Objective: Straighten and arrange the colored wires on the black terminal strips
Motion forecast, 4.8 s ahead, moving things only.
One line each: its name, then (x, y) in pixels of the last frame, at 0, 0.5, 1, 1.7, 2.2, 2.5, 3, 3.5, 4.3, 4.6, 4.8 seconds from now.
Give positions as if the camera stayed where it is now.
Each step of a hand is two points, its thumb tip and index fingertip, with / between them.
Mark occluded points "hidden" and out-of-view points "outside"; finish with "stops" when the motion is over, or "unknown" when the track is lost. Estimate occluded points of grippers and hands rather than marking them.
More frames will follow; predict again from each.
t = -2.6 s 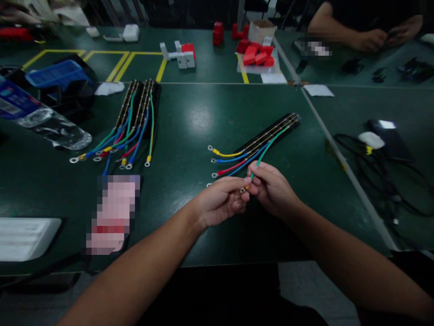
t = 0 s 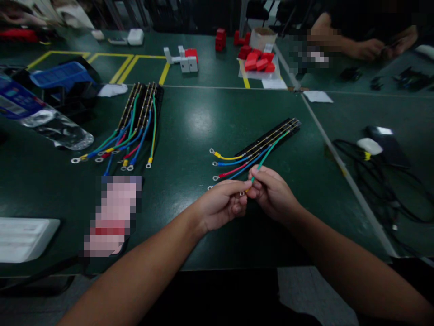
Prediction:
left hand: (251, 183)/(254, 193) (253, 185)/(249, 195) (253, 186)/(248, 195) (253, 185)/(252, 195) (254, 185)/(251, 194) (256, 187)/(246, 195) (254, 186)/(246, 195) (257, 191)/(246, 191) (250, 191)/(244, 195) stops

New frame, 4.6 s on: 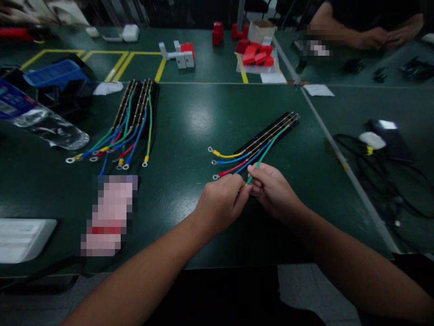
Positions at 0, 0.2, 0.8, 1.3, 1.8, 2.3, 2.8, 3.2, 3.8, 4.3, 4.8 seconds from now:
left hand: (249, 189)/(242, 192) (248, 187)/(242, 193) (253, 186)/(245, 194) (248, 184)/(252, 193) (245, 179)/(254, 187) (247, 181)/(254, 189) (248, 180)/(252, 190) (248, 181)/(251, 191) (247, 181)/(252, 189) (250, 181)/(252, 190) (251, 183)/(250, 193)

